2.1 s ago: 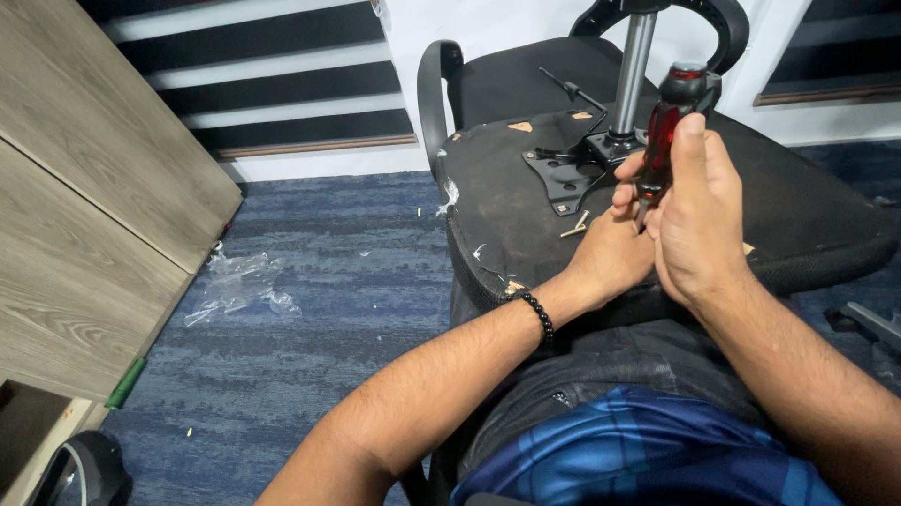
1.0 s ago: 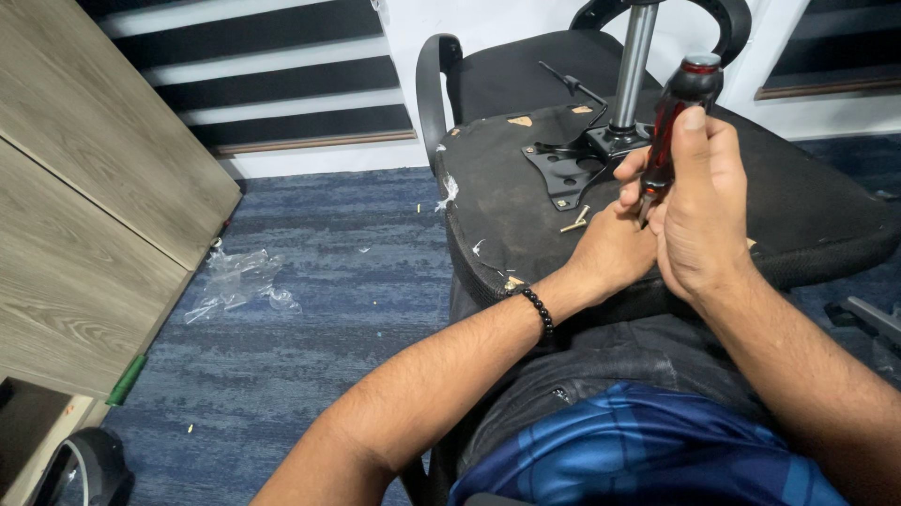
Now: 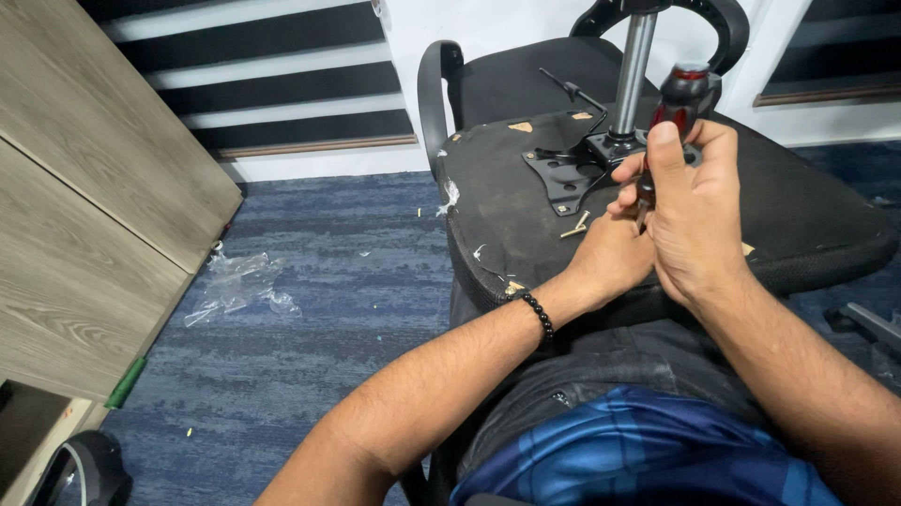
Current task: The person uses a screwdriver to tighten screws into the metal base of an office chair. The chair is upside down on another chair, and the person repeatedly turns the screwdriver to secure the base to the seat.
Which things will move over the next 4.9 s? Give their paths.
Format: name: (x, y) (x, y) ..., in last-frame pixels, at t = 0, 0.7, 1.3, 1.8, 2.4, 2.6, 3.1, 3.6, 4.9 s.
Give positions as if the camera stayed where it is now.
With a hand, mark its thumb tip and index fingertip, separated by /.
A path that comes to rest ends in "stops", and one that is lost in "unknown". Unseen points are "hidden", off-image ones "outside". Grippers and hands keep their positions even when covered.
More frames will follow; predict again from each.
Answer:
right hand: (671, 127)/(666, 133) (689, 122)/(663, 138) (695, 122)/(657, 140) (691, 123)/(651, 141) (685, 123)/(657, 142) (710, 124)/(644, 153) (702, 123)/(643, 150) (698, 122)/(641, 148) (679, 125)/(650, 137)

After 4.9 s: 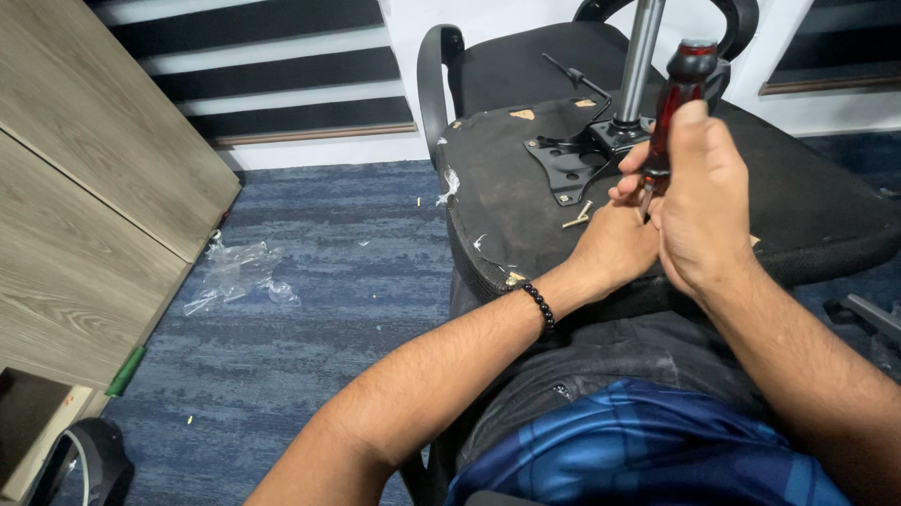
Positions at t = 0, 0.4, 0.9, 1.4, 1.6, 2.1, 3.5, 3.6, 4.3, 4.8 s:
red and black screwdriver: (669, 122) (669, 122) (669, 123) (660, 127) (669, 122) (665, 124) (668, 132) (670, 134) (683, 131) (696, 142)
left hand: (666, 210)/(664, 215) (668, 209)/(668, 203) (669, 210)/(667, 218) (670, 211)/(668, 202) (672, 216)/(672, 214) (670, 217)/(672, 213) (674, 212)/(673, 218) (672, 211)/(671, 206) (669, 226)/(659, 235) (670, 219)/(668, 222)
right hand: (690, 113)/(659, 126) (707, 108)/(650, 133) (690, 111)/(664, 130) (642, 138)/(659, 117) (688, 126)/(657, 116) (676, 124)/(652, 117) (642, 136)/(663, 133) (639, 135)/(667, 131) (721, 122)/(645, 138) (648, 135)/(649, 145)

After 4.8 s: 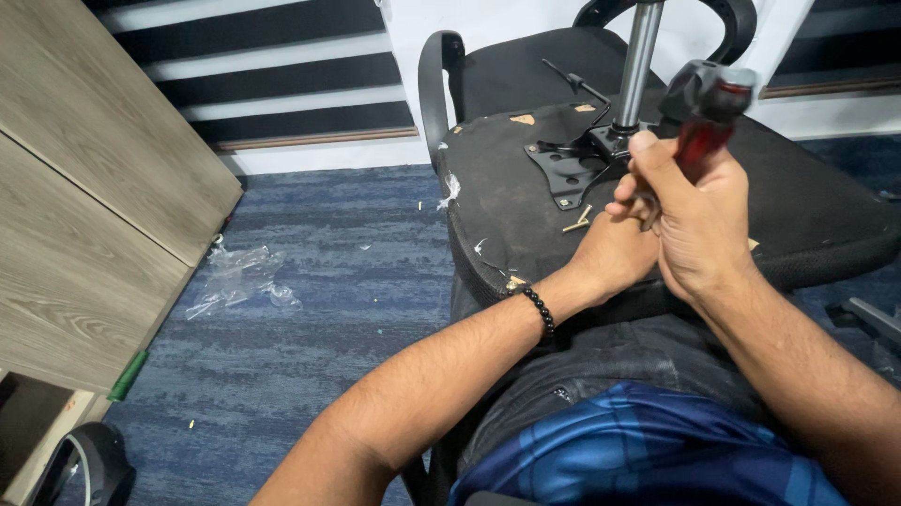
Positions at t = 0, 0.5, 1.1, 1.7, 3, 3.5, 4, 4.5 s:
red and black screwdriver: (694, 146) (672, 136) (691, 138) (652, 137) (680, 138) stops
left hand: (670, 222)/(668, 225) (670, 222)/(672, 213) (671, 225)/(664, 238) (670, 219)/(669, 220) (669, 227)/(657, 243) stops
right hand: (646, 140)/(648, 149) (693, 126)/(651, 118) (662, 130)/(669, 127) (645, 140)/(632, 142) (712, 118)/(639, 147) (691, 122)/(639, 152) (681, 127)/(640, 152) (724, 118)/(643, 145)

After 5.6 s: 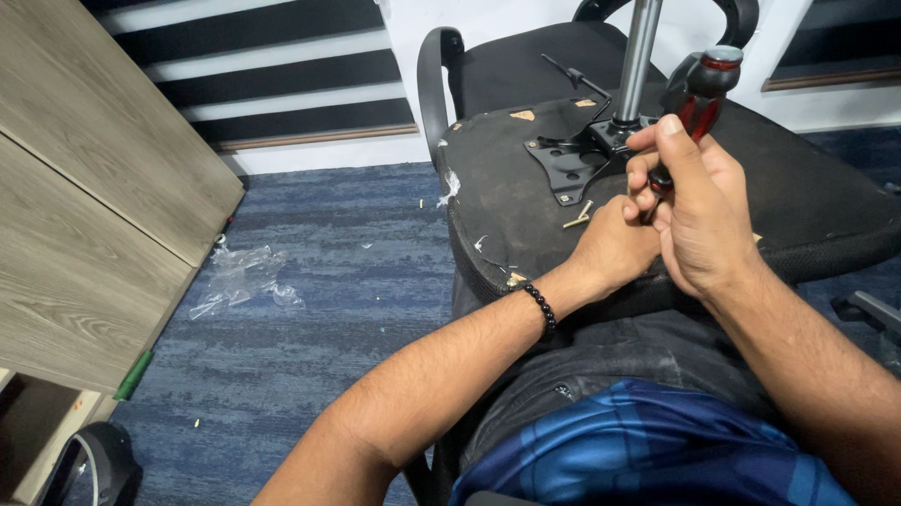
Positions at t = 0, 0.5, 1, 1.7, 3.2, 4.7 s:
right hand: (670, 123)/(640, 145) (665, 128)/(640, 146) (659, 135)/(640, 149) (711, 112)/(689, 125) (724, 112)/(647, 144) (707, 122)/(644, 152)

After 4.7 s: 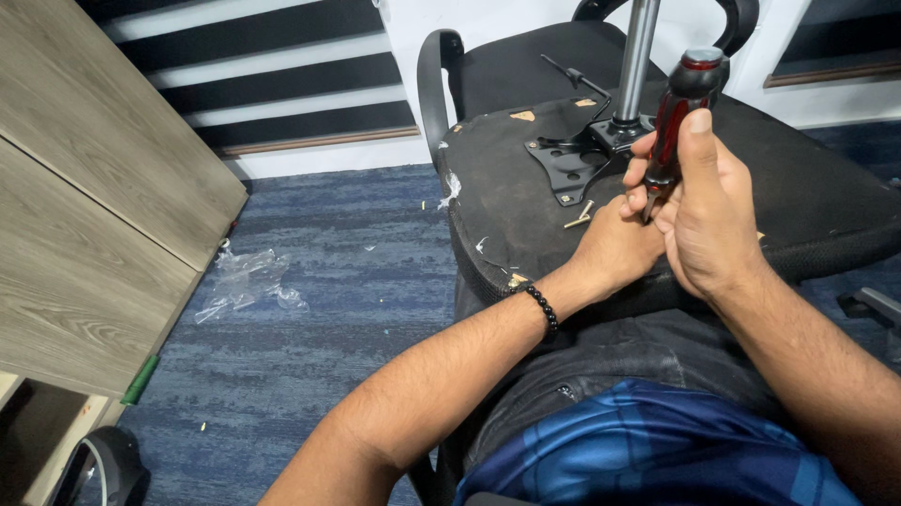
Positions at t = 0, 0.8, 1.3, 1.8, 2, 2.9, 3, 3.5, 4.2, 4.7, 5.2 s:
right hand: (706, 119)/(643, 150) (710, 120)/(644, 152) (711, 120)/(645, 152) (714, 121)/(647, 150) (714, 121)/(647, 152) (715, 119)/(649, 149) (716, 118)/(649, 150) (709, 119)/(646, 153) (712, 117)/(648, 153) (745, 112)/(667, 141) (724, 108)/(648, 141)

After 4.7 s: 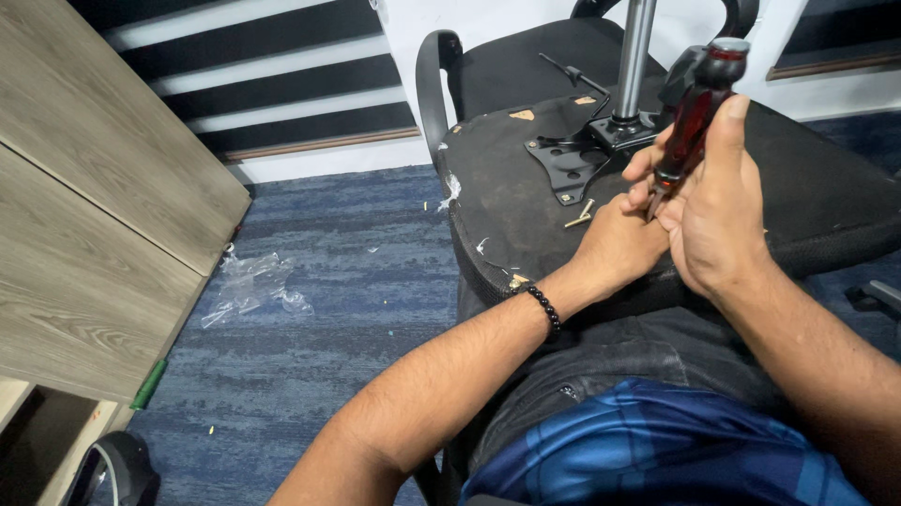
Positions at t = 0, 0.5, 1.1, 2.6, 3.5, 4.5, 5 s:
red and black screwdriver: (690, 126) (670, 133) (667, 128) (685, 128) (692, 127) (724, 133) (730, 132)
right hand: (747, 107)/(668, 138) (725, 104)/(648, 139) (720, 105)/(641, 126) (672, 123)/(676, 123) (679, 131)/(650, 132) (686, 137)/(663, 142) (762, 121)/(682, 122)

